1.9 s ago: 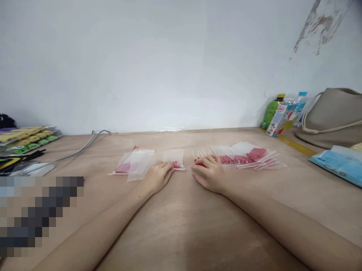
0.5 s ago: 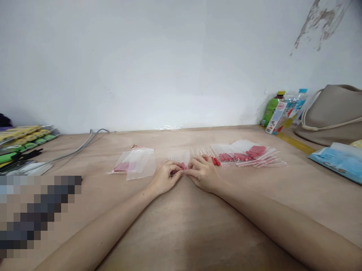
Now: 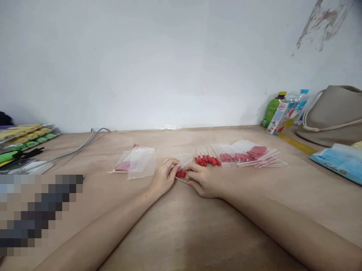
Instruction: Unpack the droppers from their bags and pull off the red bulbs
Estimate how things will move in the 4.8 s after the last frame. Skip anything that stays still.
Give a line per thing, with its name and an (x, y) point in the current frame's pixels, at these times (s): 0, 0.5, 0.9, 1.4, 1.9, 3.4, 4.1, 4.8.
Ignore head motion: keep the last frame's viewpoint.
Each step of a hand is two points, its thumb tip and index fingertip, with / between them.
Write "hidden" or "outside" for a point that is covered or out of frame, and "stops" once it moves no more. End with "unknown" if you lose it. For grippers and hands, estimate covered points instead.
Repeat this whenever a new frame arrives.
clear zip bag: (183, 167) (185, 183) (185, 181) (185, 180) stops
bunch of red-bulb droppers: (182, 171) (185, 183) (184, 181) (185, 180) (187, 179) (186, 179) (190, 178) (211, 152)
left hand: (178, 164)/(180, 167) (183, 191)/(188, 170) (182, 186)/(186, 169) stops
right hand: (191, 182)/(188, 184) (199, 175)/(197, 176) (193, 185)/(193, 180) (191, 180)/(192, 178) (195, 174)/(194, 168) (193, 186)/(191, 180) (195, 185)/(197, 179) (218, 143)/(216, 142)

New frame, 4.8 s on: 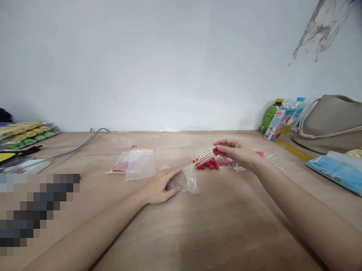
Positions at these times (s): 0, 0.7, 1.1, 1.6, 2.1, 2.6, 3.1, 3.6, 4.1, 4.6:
clear zip bag: (182, 180) (183, 185) (183, 185) (180, 184) (180, 184) (182, 186) (178, 184) (149, 162) (140, 161) (140, 161)
bunch of red-bulb droppers: (209, 155) (190, 159) (195, 160) stops
red-bulb dropper: hidden hidden (179, 160) (174, 157) (188, 158) stops
bunch of red-bulb droppers: (122, 166) (122, 166) (122, 166) (122, 166) (122, 166) (122, 166) (122, 166) (120, 165) (119, 165) (119, 158)
left hand: (179, 188)/(183, 169) (181, 194)/(187, 176) (180, 188)/(186, 175) (174, 162)/(176, 155) (188, 157)/(187, 155) (182, 182)/(189, 171) (177, 173)/(177, 165) (146, 155)/(141, 158) (124, 158)/(119, 159) (119, 152)/(113, 153)
right hand: (216, 146)/(214, 145) (186, 165)/(185, 163) (191, 160)/(190, 161) (198, 175)/(198, 178) (198, 176)/(198, 178) (202, 193)/(190, 192) (201, 190)/(200, 192) (200, 183)/(199, 184) stops

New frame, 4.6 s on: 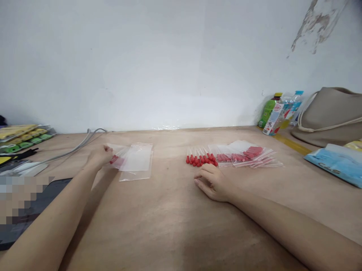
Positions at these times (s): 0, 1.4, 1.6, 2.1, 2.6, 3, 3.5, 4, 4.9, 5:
clear zip bag: (119, 156) (171, 163) (172, 164) (173, 166) (183, 185) (183, 183) (183, 184) (183, 183) stops
bunch of red-bulb droppers: (117, 159) (176, 166) (178, 166) (179, 168) (184, 184) (182, 183) (183, 184) (183, 182) stops
left hand: (116, 152)/(111, 153) (179, 173)/(179, 176) (180, 172)/(180, 176) (180, 174)/(181, 178) (178, 184)/(183, 173) (179, 191)/(186, 175) (181, 195)/(185, 176) (182, 192)/(184, 174) (181, 188)/(183, 173) (182, 187)/(183, 173)
right hand: (198, 181)/(196, 181) (189, 175)/(187, 176) (187, 174)/(184, 177) (185, 177)/(184, 180) (201, 182)/(200, 185) (193, 190)/(193, 180) (189, 188)/(191, 183) (187, 185)/(187, 181) (191, 180)/(190, 180) (190, 181)/(189, 177)

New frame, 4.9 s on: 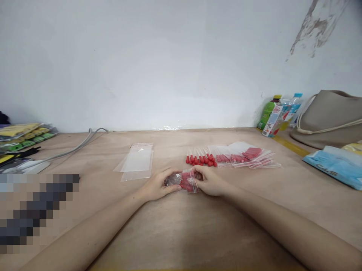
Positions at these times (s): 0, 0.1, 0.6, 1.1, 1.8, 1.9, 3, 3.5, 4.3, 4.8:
clear zip bag: (182, 180) (181, 180) (182, 180) (180, 179) (179, 178) (180, 178) (179, 179) (174, 181) stops
bunch of red-bulb droppers: (183, 180) (183, 180) (186, 178) (189, 176) (193, 174) (196, 172) (200, 153) (199, 151) (186, 158) (188, 158)
left hand: (181, 187)/(183, 172) (181, 187)/(183, 172) (181, 186)/(181, 171) (180, 182)/(181, 172) (179, 180)/(180, 172) (178, 180)/(180, 172) (178, 176)/(180, 166) (173, 156)/(174, 157) (179, 145)/(182, 152) (178, 176)/(181, 166)
right hand: (190, 180)/(189, 180) (190, 181)/(188, 177) (190, 180)/(187, 172) (189, 191)/(185, 174) (189, 182)/(187, 172) (191, 176)/(191, 171) (200, 153)/(196, 150) (201, 149)/(195, 144) (192, 160)/(191, 162) (187, 182)/(186, 181)

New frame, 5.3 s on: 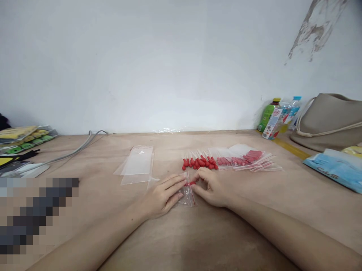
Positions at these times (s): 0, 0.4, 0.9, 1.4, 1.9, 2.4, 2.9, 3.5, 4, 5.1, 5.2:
clear zip bag: (174, 189) (174, 193) (174, 191) (171, 203) (139, 163) (134, 162) stops
clear zip bag: (248, 154) (248, 154) (248, 154) (248, 154) (248, 154) (248, 154) (248, 153) (176, 195) (184, 190) (182, 189) (181, 189)
red-bulb dropper: (188, 184) (213, 149) (210, 159) hidden hidden hidden hidden hidden hidden hidden hidden
bunch of red-bulb droppers: (251, 155) (251, 155) (251, 155) (251, 155) (249, 153) (248, 151) (247, 150) (184, 191) (185, 188) stops
left hand: (180, 195)/(189, 181) (183, 203)/(192, 184) (184, 200)/(191, 182) (175, 189)/(172, 185) (134, 157)/(133, 155) (150, 165)/(146, 159) (171, 178)/(172, 173) (163, 165)/(163, 164) (181, 193)/(188, 182) (180, 187)/(187, 178) (183, 185)/(192, 178)
right hand: (194, 185)/(194, 185) (221, 148)/(223, 148) (207, 160)/(208, 159) (204, 167)/(201, 166) (230, 154)/(232, 153) (239, 154)/(247, 149) (242, 151)/(245, 149) (180, 200)/(176, 184) (194, 179)/(200, 183) (196, 183)/(197, 178) (195, 184)/(198, 177)

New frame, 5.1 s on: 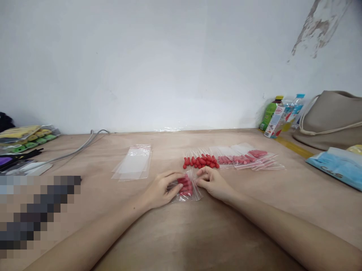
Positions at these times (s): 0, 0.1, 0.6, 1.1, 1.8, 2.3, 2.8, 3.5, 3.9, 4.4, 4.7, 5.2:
clear zip bag: (182, 187) (181, 187) (179, 188) (178, 188) (178, 186) (172, 186) (179, 183) (178, 184) (179, 183) (178, 184) (176, 186) (176, 186)
bunch of red-bulb droppers: (183, 185) (183, 186) (183, 188) (182, 188) (182, 188) (177, 186) (180, 182) (180, 183) (191, 175) (210, 140) (191, 153) (184, 159)
left hand: (180, 185)/(187, 177) (184, 183)/(192, 176) (190, 183)/(195, 185) (188, 182)/(190, 185) (188, 182)/(187, 185) (180, 175)/(186, 175) (179, 180)/(183, 169) (179, 193)/(183, 173) (176, 194)/(180, 174) (177, 195)/(180, 176) (171, 161)/(176, 162) (179, 151)/(183, 154)
right hand: (197, 182)/(198, 177) (196, 182)/(199, 176) (195, 182)/(199, 175) (196, 183)/(189, 184) (196, 180)/(195, 184) (197, 189)/(195, 192) (190, 183)/(190, 185) (183, 189)/(181, 179) (193, 175)/(192, 171) (208, 142)/(210, 136) (192, 154)/(186, 150) (194, 158)/(193, 156)

